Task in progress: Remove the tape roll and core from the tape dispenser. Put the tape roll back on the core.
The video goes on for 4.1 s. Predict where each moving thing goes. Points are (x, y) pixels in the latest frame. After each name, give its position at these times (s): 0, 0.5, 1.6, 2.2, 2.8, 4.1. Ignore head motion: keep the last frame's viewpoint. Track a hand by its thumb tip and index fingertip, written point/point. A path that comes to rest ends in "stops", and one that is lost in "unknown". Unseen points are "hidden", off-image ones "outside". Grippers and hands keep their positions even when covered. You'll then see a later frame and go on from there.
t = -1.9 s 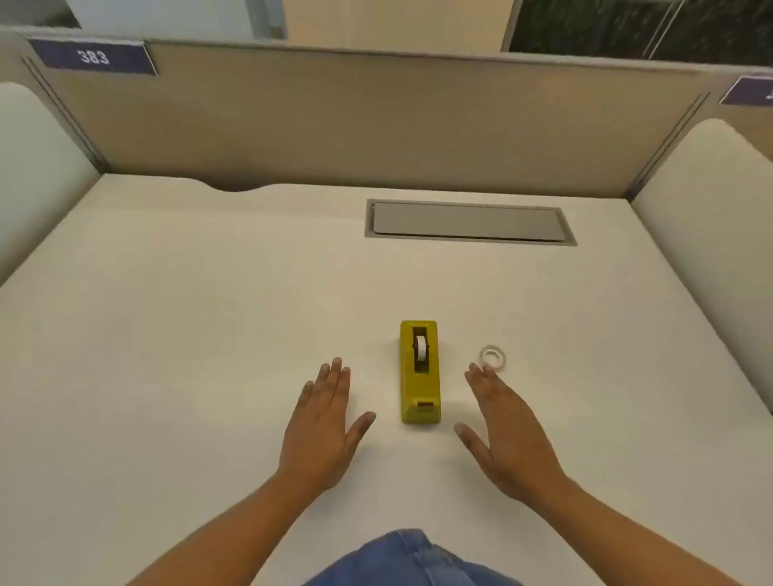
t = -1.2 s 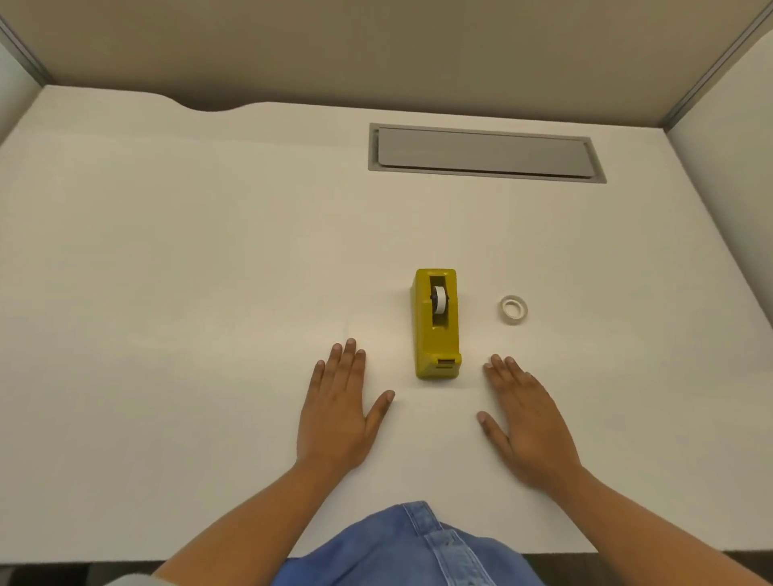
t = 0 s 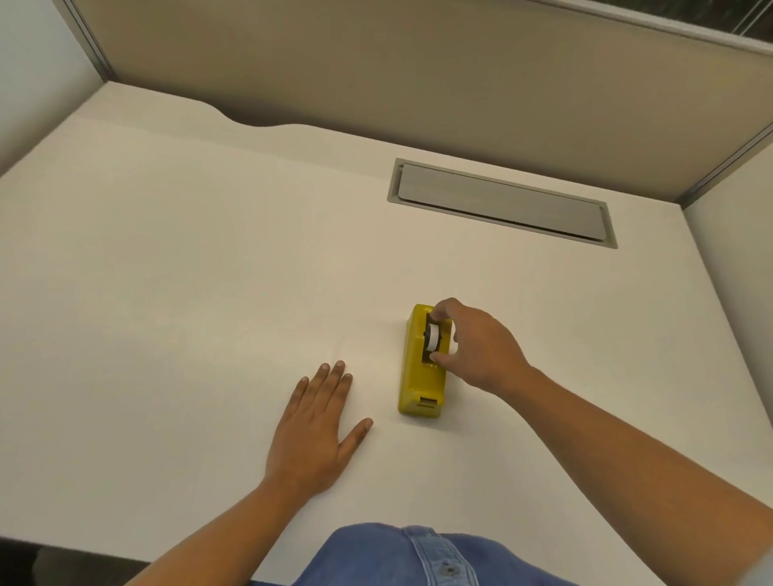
white tape roll: (434, 337) (431, 337) (438, 339) (438, 356) (441, 367) (512, 420)
black dispenser core: (428, 337) (427, 337) (426, 339) (371, 447) (358, 446) (467, 424)
left hand: (364, 417)/(346, 371) (364, 417)/(346, 372) (364, 417)/(346, 371) (410, 380)/(398, 352) (373, 453)/(365, 432) (484, 432)/(471, 403)
right hand: (427, 356)/(433, 316) (429, 350)/(432, 322) (432, 357)/(427, 325) (431, 371)/(428, 341) (437, 378)/(435, 352) (494, 433)/(511, 406)

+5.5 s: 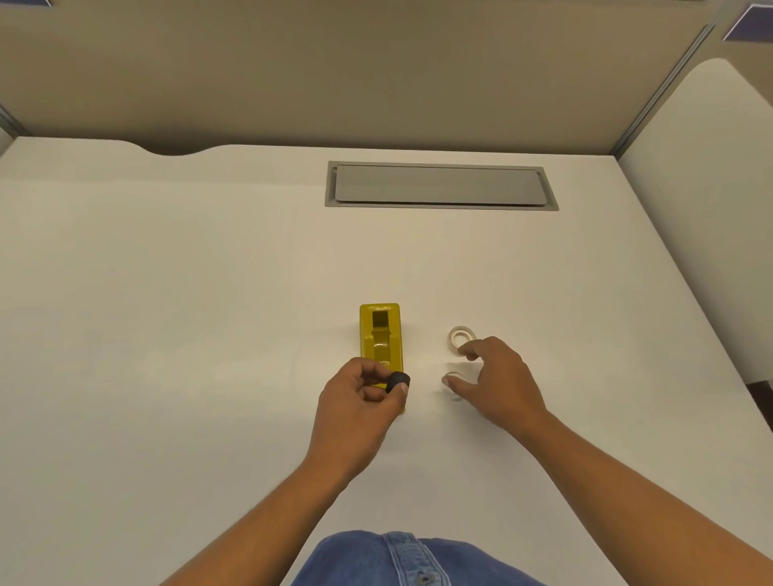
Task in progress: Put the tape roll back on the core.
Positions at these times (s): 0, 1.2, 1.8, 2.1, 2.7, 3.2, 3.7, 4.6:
clear tape roll: (461, 340) (430, 344) (425, 372) (424, 378) (414, 387) (409, 387) (400, 391) (394, 373)
black dispenser core: (397, 383) (389, 353) (396, 368) (401, 380) (410, 390) (410, 387) (413, 389) (399, 372)
left hand: (405, 385)/(393, 372) (377, 355)/(386, 336) (386, 370)/(398, 345) (392, 381)/(396, 350) (393, 390)/(400, 374) (397, 393)/(402, 369) (399, 390)/(406, 380) (376, 389)/(391, 353)
right hand: (445, 379)/(460, 352) (420, 365)/(428, 320) (422, 404)/(426, 341) (417, 412)/(422, 347) (405, 417)/(412, 351) (401, 416)/(407, 349) (397, 421)/(403, 354) (399, 390)/(400, 361)

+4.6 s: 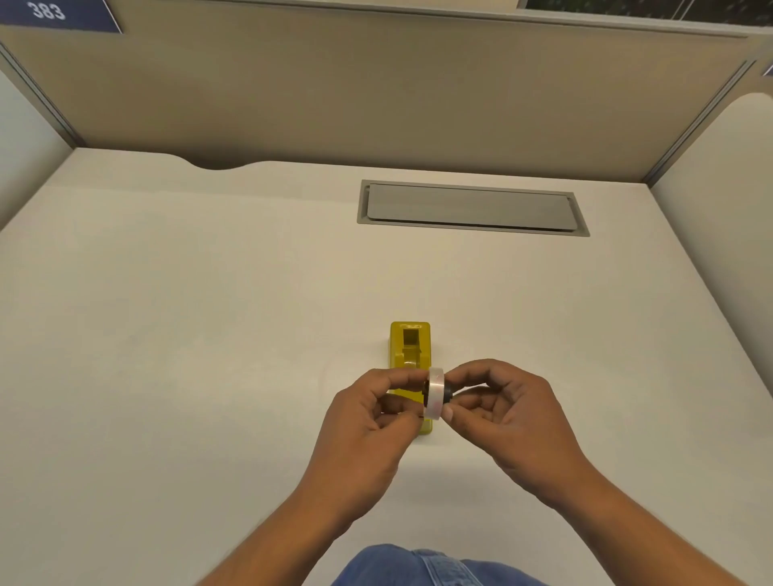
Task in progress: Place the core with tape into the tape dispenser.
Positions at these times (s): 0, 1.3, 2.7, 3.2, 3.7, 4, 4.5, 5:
clear tape roll: (435, 394) (411, 346) stops
black dispenser core: (440, 394) (417, 341) (414, 346) (415, 347) (414, 348) (411, 350) stops
left hand: (415, 409)/(432, 373) (420, 369)/(411, 324) (419, 360)/(411, 329) (417, 361)/(412, 330) (415, 369)/(410, 334) (418, 362)/(412, 342) stops
right hand: (438, 412)/(442, 382) (421, 359)/(414, 338) (416, 358)/(410, 340) (419, 364)/(416, 341) (421, 359)/(410, 337) (421, 357)/(416, 347) (424, 359)/(417, 341) (416, 351)/(410, 339)

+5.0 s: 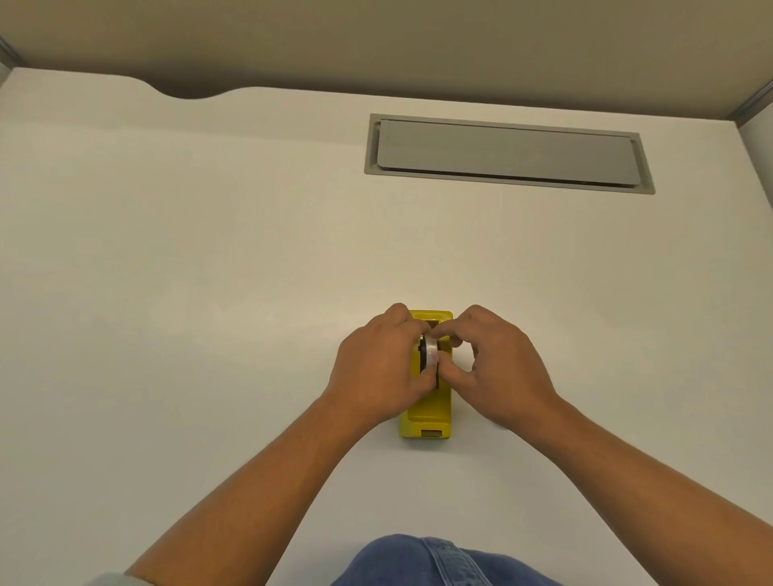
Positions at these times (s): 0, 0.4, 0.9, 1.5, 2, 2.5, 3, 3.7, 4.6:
left hand: (440, 361)/(432, 337) (438, 371)/(425, 351) (436, 372)/(424, 353) (438, 369)/(428, 356) (439, 369)/(434, 333) (436, 362)/(432, 321) (417, 347)/(413, 347) (430, 345)/(429, 347) (437, 374)/(440, 343)
right hand: (435, 354)/(428, 337) (428, 359)/(413, 351) (426, 357)/(419, 356) (435, 350)/(423, 353) (435, 368)/(441, 365) (427, 356)/(437, 368) (427, 357)/(438, 368) (428, 356)/(440, 371) (436, 353)/(432, 352)

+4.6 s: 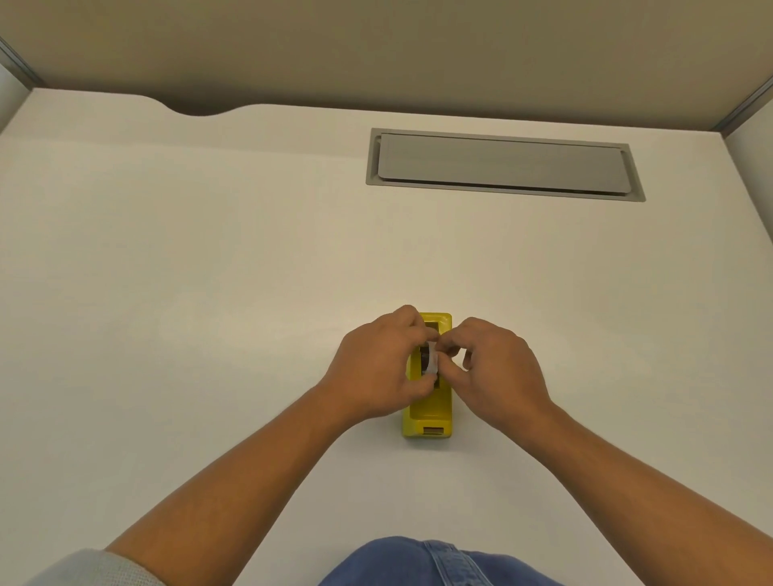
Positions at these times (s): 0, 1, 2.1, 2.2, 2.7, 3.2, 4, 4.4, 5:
left hand: (437, 373)/(440, 343) (444, 386)/(441, 349) (447, 378)/(441, 347) (444, 378)/(441, 349) (432, 389)/(435, 346) (429, 444)/(409, 384) (435, 435)/(414, 366) stops
right hand: (436, 353)/(433, 353) (445, 384)/(442, 387) (448, 370)/(446, 375) (446, 370)/(446, 376) (445, 440)/(447, 436) (443, 439)/(445, 437) (445, 444)/(446, 444) (447, 465)/(451, 461) (442, 461)/(448, 458)

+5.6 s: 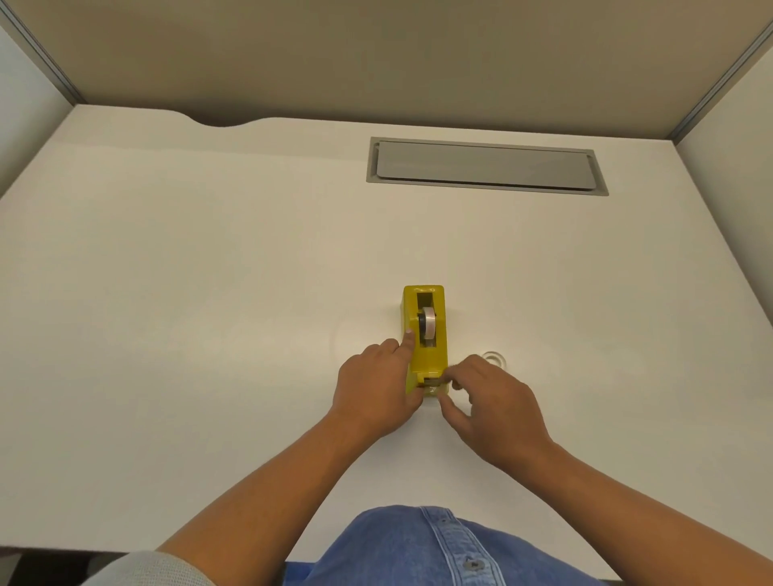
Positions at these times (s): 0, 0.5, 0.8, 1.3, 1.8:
left hand: (427, 382)/(407, 323) (425, 385)/(408, 322) (417, 397)/(404, 322) (385, 367)/(376, 325) (392, 411)/(377, 366)
right hand: (439, 397)/(443, 381) (431, 388)/(435, 377) (441, 393)/(440, 380) (477, 370)/(479, 361) (477, 420)/(475, 391)

